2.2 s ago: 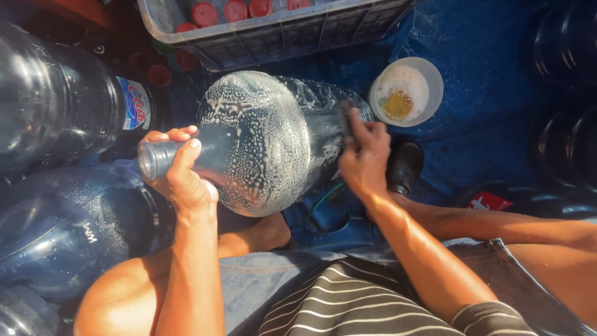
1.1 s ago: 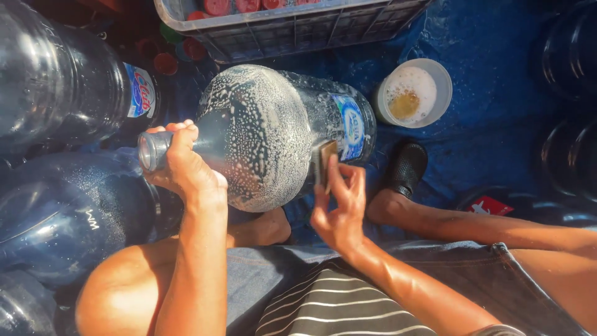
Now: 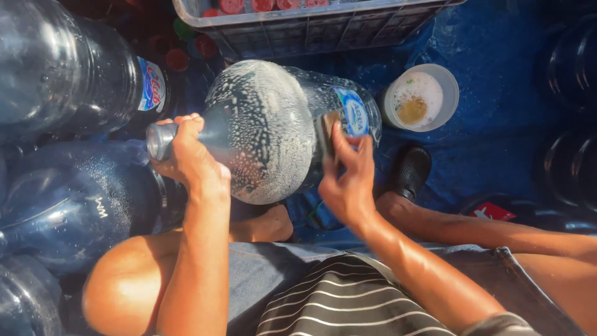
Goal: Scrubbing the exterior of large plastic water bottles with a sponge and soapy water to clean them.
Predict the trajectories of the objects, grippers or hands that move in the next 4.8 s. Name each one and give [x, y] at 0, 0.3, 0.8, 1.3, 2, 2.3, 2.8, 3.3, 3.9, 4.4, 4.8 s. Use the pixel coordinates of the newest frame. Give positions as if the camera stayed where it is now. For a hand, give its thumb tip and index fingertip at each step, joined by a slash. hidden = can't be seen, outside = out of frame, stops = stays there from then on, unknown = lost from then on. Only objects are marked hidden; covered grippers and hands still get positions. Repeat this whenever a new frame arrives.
large clear Aqua water bottle: [275, 129] [276, 133] [281, 138] [283, 142] [277, 126] [274, 121] [272, 129] [268, 122] [270, 129] [269, 129] [272, 138]
flat brown scrubbing sponge: [329, 133] [324, 114] [338, 118] [353, 127] [363, 143] [371, 145] [382, 130] [410, 100] [363, 121] [351, 116] [365, 124]
left hand: [199, 118]/[172, 123] [203, 122]/[174, 122] [217, 124]/[186, 118] [220, 127]/[189, 119] [200, 110]/[171, 111] [189, 108]/[164, 110] [188, 110]/[162, 110] [181, 110]/[154, 110] [184, 115]/[157, 112] [195, 116]/[166, 112] [195, 118]/[167, 112]
right hand: [330, 159]/[339, 124] [334, 141]/[336, 102] [347, 145]/[349, 108] [356, 148]/[360, 112] [350, 168]/[364, 137] [350, 171]/[362, 145] [382, 147]/[389, 121] [410, 106]/[416, 104] [352, 145]/[358, 111] [346, 143]/[355, 110] [359, 138]/[363, 109]

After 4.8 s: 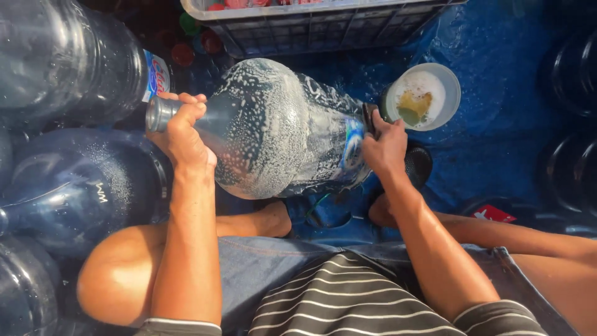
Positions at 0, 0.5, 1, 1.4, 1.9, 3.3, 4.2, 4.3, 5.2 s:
large clear Aqua water bottle: [277, 130] [272, 120] [271, 118] [273, 116] [274, 118] [275, 133] [284, 135] [283, 132] [278, 125]
flat brown scrubbing sponge: [370, 119] [368, 135] [367, 149] [364, 158] [371, 139] [325, 94] [408, 97] [404, 98] [320, 156]
left hand: [201, 106]/[173, 98] [184, 102]/[158, 101] [178, 100]/[155, 104] [182, 96]/[159, 101] [194, 100]/[166, 99] [208, 86]/[177, 78] [225, 97]/[192, 61] [221, 83]/[179, 59] [189, 81]/[162, 76]
right hand: [363, 134]/[369, 104] [347, 155]/[359, 128] [346, 166]/[367, 141] [345, 175]/[362, 149] [355, 156]/[371, 124] [320, 128]/[321, 90] [410, 106]/[414, 98] [412, 106]/[416, 98] [340, 176]/[325, 149]

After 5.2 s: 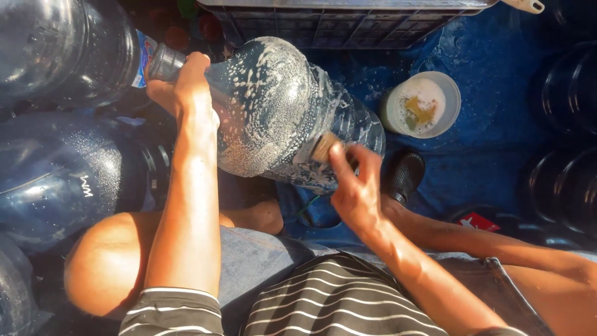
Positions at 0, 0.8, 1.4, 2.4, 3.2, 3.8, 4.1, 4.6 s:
large clear Aqua water bottle: [282, 115] [282, 113] [283, 125] [287, 127] [292, 125] [299, 133] [306, 144] [284, 137]
flat brown scrubbing sponge: [325, 147] [341, 118] [327, 156] [329, 169] [347, 99] [360, 128] [363, 109] [356, 147]
left hand: [195, 60]/[166, 54] [200, 60]/[164, 57] [213, 64]/[195, 54] [224, 67]/[206, 51] [235, 78]/[214, 76] [260, 102]/[233, 75] [269, 113]/[245, 83] [234, 74]/[200, 56]
right hand: [341, 169]/[330, 140] [347, 170]/[339, 131] [347, 174]/[335, 141] [348, 185]/[342, 154] [337, 126]/[348, 105] [352, 152]/[362, 128] [361, 129]/[364, 109] [347, 180]/[349, 152]

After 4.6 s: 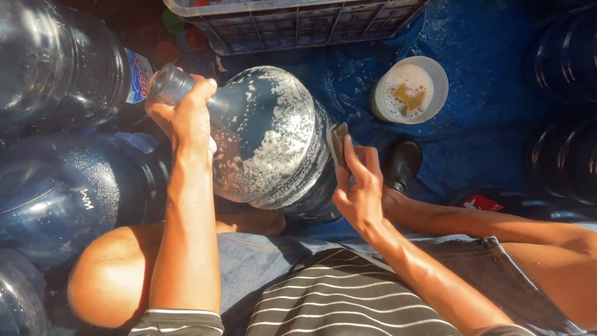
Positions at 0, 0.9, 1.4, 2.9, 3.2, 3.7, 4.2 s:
large clear Aqua water bottle: [269, 141] [267, 133] [268, 133] [277, 114] [276, 119] [272, 127] [271, 130]
flat brown scrubbing sponge: [339, 144] [294, 179] [329, 139] [333, 137] [336, 108] [328, 96] [331, 151]
left hand: [212, 85]/[177, 72] [181, 87]/[148, 88] [187, 85]/[159, 86] [220, 94]/[191, 77] [228, 97]/[195, 79] [217, 102]/[186, 80] [201, 105]/[181, 77]
right hand: [334, 177]/[331, 149] [324, 184]/[304, 166] [336, 173]/[322, 147] [316, 154]/[336, 127] [327, 141]/[336, 113] [332, 126]/[331, 96] [346, 171]/[342, 138]

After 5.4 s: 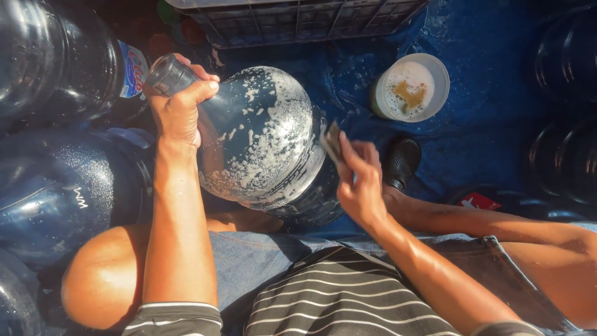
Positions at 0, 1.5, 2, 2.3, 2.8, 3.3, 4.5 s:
large clear Aqua water bottle: [264, 143] [265, 130] [264, 134] [259, 131] [260, 137] [262, 141] [265, 132]
flat brown scrubbing sponge: [332, 142] [330, 120] [326, 160] [333, 138] [321, 168] [331, 119] hidden
left hand: [209, 87]/[188, 64] [221, 114]/[191, 86] [213, 117]/[186, 87] [201, 115]/[181, 81] [197, 114]/[175, 82] [200, 115]/[180, 82] [211, 91]/[174, 50]
right hand: [341, 170]/[333, 138] [323, 146]/[330, 118] [334, 175]/[334, 139] [340, 168]/[337, 134] [335, 185]/[326, 153] [339, 152]/[333, 119] [402, 96]/[400, 89]

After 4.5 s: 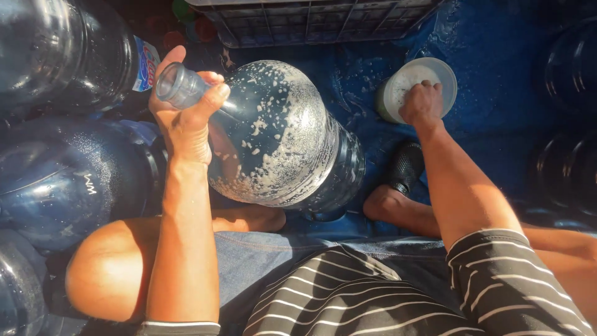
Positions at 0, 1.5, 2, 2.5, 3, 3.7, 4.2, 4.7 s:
large clear Aqua water bottle: [274, 137] [276, 106] [280, 114] [275, 103] [280, 115] [275, 121] [269, 117] [270, 122]
flat brown scrubbing sponge: hidden [355, 114] [341, 105] [323, 128] [353, 140] [350, 124] [331, 159] [341, 154]
left hand: [222, 95]/[186, 52] [211, 87]/[164, 66] [217, 89]/[178, 84] [192, 76]/[158, 77] [210, 94]/[177, 84] [211, 86]/[176, 79] [196, 87]/[168, 85] [193, 85]/[166, 81]
right hand: [414, 103]/[412, 95] [355, 143]/[364, 111] [347, 139]/[354, 100] [331, 150]/[343, 112] [347, 164]/[354, 128] [340, 140]/[349, 113] [326, 169]/[338, 139] [342, 164]/[347, 135]

